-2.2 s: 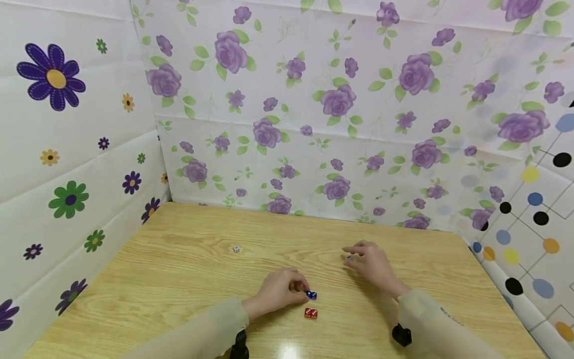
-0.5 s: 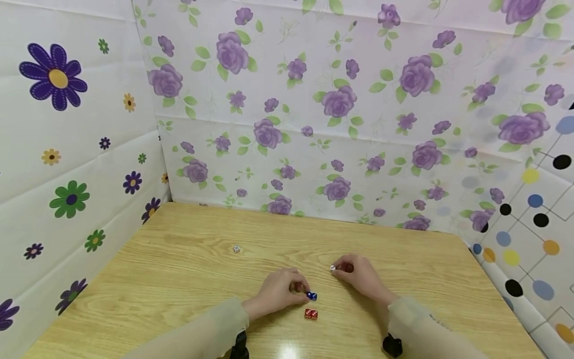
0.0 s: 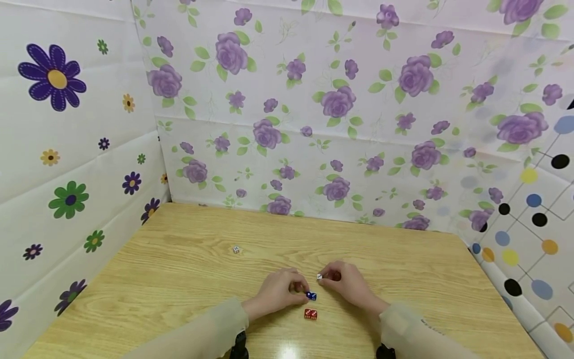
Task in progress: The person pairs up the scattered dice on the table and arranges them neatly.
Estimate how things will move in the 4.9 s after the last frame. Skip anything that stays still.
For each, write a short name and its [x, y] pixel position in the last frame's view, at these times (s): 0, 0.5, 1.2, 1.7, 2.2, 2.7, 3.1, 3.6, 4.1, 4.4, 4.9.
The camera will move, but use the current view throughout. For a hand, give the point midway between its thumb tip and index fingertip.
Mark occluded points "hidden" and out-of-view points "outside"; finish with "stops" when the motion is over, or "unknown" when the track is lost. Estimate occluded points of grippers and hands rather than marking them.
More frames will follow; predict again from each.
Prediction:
left hand: [305, 293] [305, 293] [305, 293] [306, 293] [305, 293] [305, 293] [297, 293] [261, 263] [238, 244] [236, 248] [235, 249]

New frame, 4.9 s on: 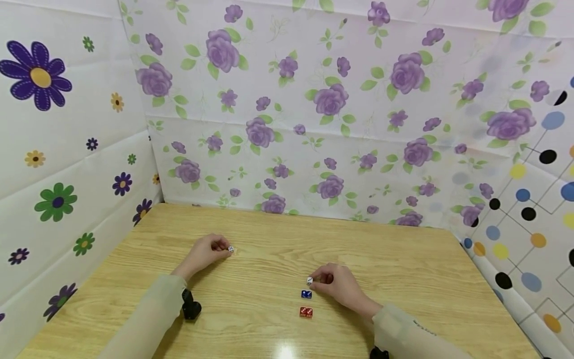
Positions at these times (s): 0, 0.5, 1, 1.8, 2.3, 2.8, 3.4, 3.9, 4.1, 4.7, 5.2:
small white die: [231, 249] [231, 249] [233, 250] [235, 251] [236, 251] [236, 252] [243, 256] [258, 261] [266, 264] [289, 272] [298, 277]
left hand: [229, 249] [230, 249] [231, 250] [233, 251] [234, 251] [234, 252] [241, 256] [255, 261] [263, 264] [285, 271] [294, 276]

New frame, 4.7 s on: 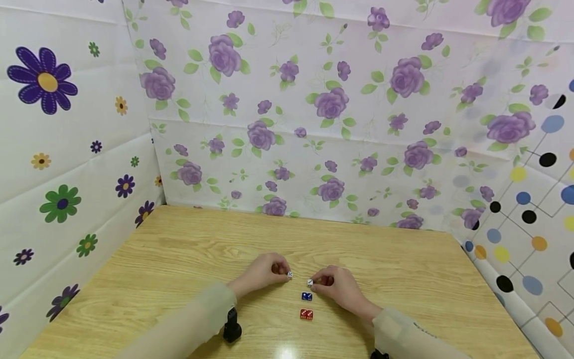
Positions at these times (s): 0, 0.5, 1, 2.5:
small white die: [290, 274] [299, 279] [302, 281] hidden
left hand: [286, 273] [295, 278] [298, 281] unknown

